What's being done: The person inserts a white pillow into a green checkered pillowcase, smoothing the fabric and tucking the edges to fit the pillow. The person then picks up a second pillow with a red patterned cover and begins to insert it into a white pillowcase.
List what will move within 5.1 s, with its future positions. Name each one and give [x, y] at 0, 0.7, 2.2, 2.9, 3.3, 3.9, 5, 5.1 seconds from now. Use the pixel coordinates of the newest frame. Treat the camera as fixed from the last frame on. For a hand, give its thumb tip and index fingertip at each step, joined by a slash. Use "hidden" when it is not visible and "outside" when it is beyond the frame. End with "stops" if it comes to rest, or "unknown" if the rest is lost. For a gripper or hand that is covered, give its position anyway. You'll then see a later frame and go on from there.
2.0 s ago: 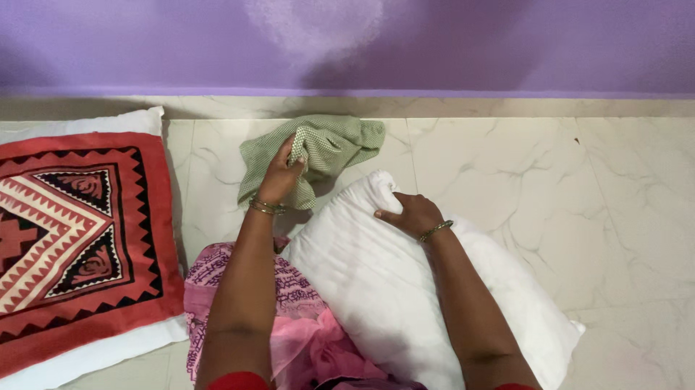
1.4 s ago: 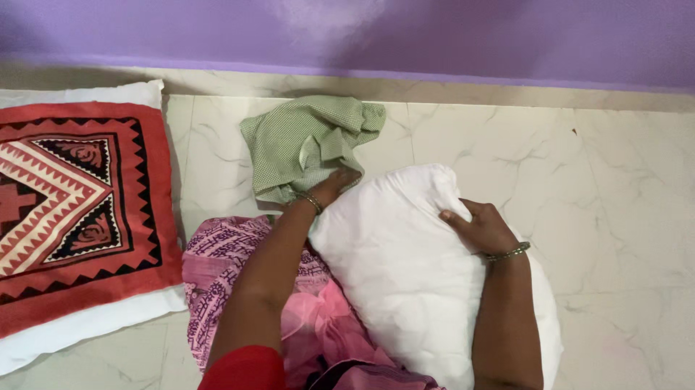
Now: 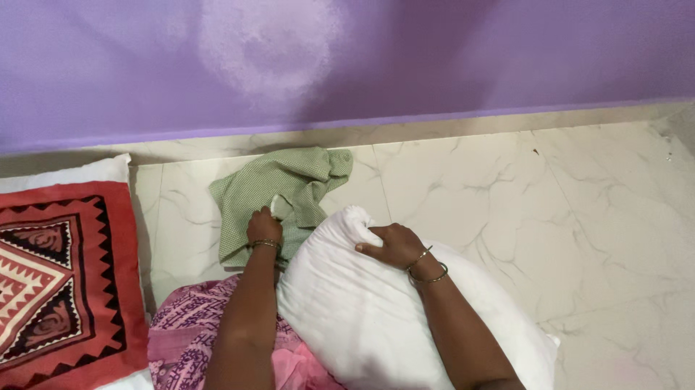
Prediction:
white pillow: [396, 320] [403, 335] [401, 324] [400, 318] [396, 316] [431, 298] [446, 303] [447, 302]
green checkered pillowcase: [277, 190] [288, 201] [312, 196] [307, 196] [301, 194] [302, 204] [315, 198] [316, 200]
left hand: [273, 222]/[269, 217] [333, 218]/[332, 215] [272, 236]/[276, 220] [252, 228]/[254, 220] [256, 250]/[250, 235] [288, 253]/[280, 241] [309, 248]/[297, 240] [304, 246]/[294, 231]
right hand: [357, 250]/[365, 239] [339, 269]/[347, 251] [394, 208]/[395, 206] [414, 197]/[415, 203] [420, 191]/[423, 199] [318, 278]/[314, 249] [335, 223]/[340, 211] [331, 230]/[335, 219]

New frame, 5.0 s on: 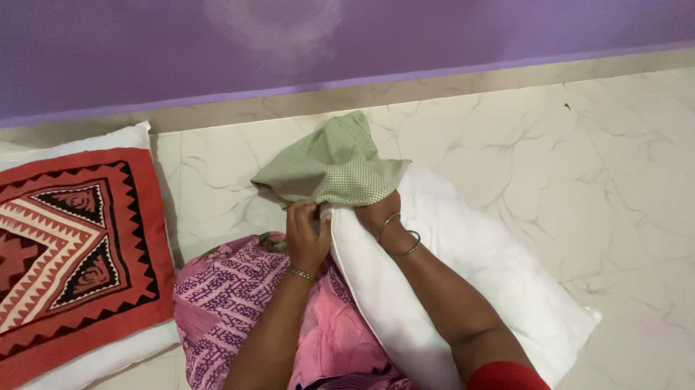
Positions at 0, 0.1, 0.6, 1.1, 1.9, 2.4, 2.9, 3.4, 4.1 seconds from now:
white pillow: [462, 265] [462, 265] [461, 265] [463, 267] [426, 300] [429, 303] [424, 314] [424, 323] [424, 324]
green checkered pillowcase: [329, 168] [330, 170] [328, 172] [330, 181] [324, 199] [310, 199] [301, 209] stops
left hand: [325, 217]/[313, 209] [321, 215]/[310, 201] [336, 222]/[321, 208] [344, 245]/[343, 235] [353, 261]/[344, 258] [359, 234]/[330, 204] [355, 191]/[352, 182] [381, 192]/[385, 187] [392, 193]/[393, 191]
right hand: [350, 192]/[354, 180] [345, 199]/[349, 188] [343, 204]/[343, 193] [343, 209]/[345, 190] [408, 183]/[429, 190] [385, 203]/[406, 194] [379, 223]/[394, 224] [369, 239]/[376, 234] [373, 237]/[378, 234]

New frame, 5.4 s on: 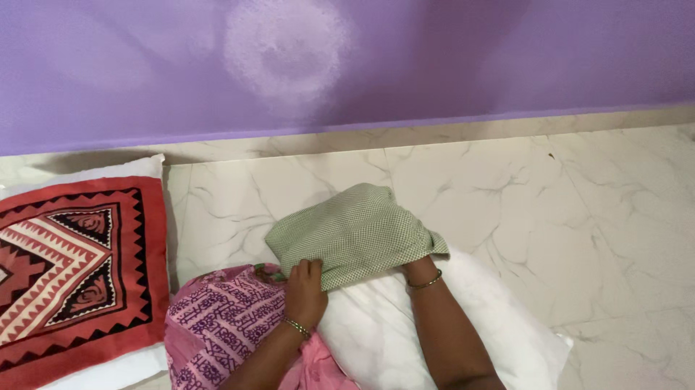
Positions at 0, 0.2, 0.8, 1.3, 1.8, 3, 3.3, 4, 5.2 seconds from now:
white pillow: [402, 325] [403, 325] [431, 298] [436, 290] [437, 291] [440, 289] [445, 281] [457, 282] [433, 317]
green checkered pillowcase: [353, 233] [357, 229] [348, 228] [341, 231] [343, 231] [357, 227] [356, 223] [371, 223] [365, 228]
left hand: [317, 285]/[321, 260] [305, 280]/[304, 268] [310, 276]/[313, 258] [316, 283]/[320, 269] [321, 279]/[322, 269] [311, 257]/[309, 247] [319, 259]/[321, 254] [361, 304]/[362, 303] [343, 309]/[339, 309]
right hand: [375, 229]/[381, 217] [378, 224]/[386, 213] [318, 287]/[320, 260] [308, 278]/[305, 260] [307, 272]/[302, 247] [327, 248]/[327, 225] [342, 235]/[342, 214] [362, 214]/[365, 196] [457, 232]/[464, 232]

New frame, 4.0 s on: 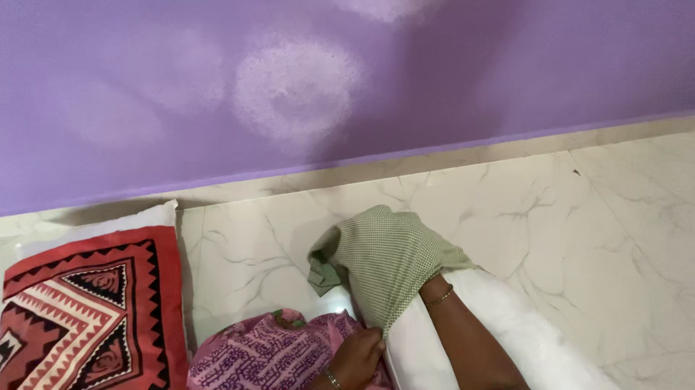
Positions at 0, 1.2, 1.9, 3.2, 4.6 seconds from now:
white pillow: [483, 320] [459, 356] outside [500, 365] [426, 311]
green checkered pillowcase: [386, 257] [379, 262] [339, 272] [338, 304] [378, 239]
left hand: [381, 347]/[382, 345] [361, 349]/[357, 348] [362, 292]/[347, 268] [428, 339]/[430, 332] [351, 309]/[345, 295]
right hand: [375, 248]/[377, 228] [478, 263]/[483, 261] [380, 379]/[406, 361] [403, 339]/[408, 330] [443, 231]/[447, 231]

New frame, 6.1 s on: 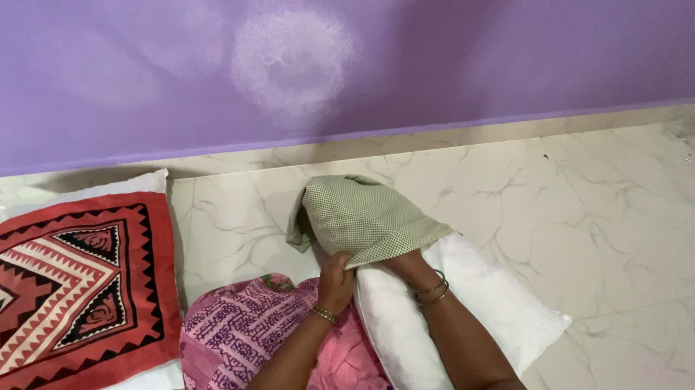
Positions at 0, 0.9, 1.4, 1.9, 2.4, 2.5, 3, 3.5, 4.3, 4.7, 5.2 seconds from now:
white pillow: [462, 287] [465, 286] [425, 301] [420, 298] [374, 317] [366, 331] [369, 345] [461, 313] [392, 310] [305, 338] [326, 336]
green checkered pillowcase: [364, 219] [371, 225] [361, 228] [360, 225] [338, 210] [327, 215] [322, 227] [334, 254] [308, 236] [287, 232] [380, 215]
left hand: [349, 266]/[352, 255] [370, 296]/[370, 286] [370, 296]/[368, 292] [355, 299]/[354, 296] [345, 275]/[324, 241] [334, 270]/[322, 235] [368, 267]/[373, 256] [419, 335]/[417, 332] [308, 314]/[313, 304] [279, 301]/[281, 289] [301, 288]/[299, 271]
right hand: [365, 248]/[370, 232] [366, 228]/[370, 213] [433, 227]/[439, 224] [451, 211]/[452, 228] [376, 263]/[393, 250] [362, 279]/[376, 266] [360, 310]/[368, 271] [373, 305]/[370, 297] [479, 285]/[482, 261] outside/[318, 371] outside/[304, 373]

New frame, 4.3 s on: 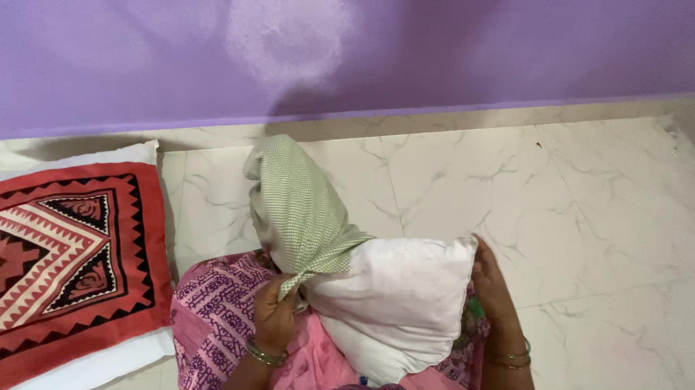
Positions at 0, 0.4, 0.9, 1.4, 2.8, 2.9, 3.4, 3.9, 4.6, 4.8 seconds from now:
white pillow: [380, 287] [295, 308] [316, 308] [328, 273] [340, 301] [334, 309] [336, 329] [349, 308] [280, 328] [274, 336]
green checkered pillowcase: [301, 211] [281, 206] [374, 195] [370, 185] [359, 203] [356, 207] [337, 219] [339, 208] [355, 230] [350, 241]
left hand: [298, 287]/[303, 278] [271, 273]/[273, 262] [292, 263]/[291, 246] [293, 265]/[290, 244] [285, 258]/[285, 255] [279, 269]/[280, 266] [269, 304]/[268, 298] [335, 334]/[321, 280] [350, 309]/[347, 295] [337, 332]/[338, 318]
right hand: [466, 266]/[470, 243] [338, 386]/[306, 340] [309, 387]/[293, 341] [363, 247]/[380, 219] [397, 272]/[402, 268] [397, 287]/[401, 286] [418, 292]/[413, 276] [402, 237]/[394, 230] [376, 334]/[370, 317] [387, 331]/[392, 309]

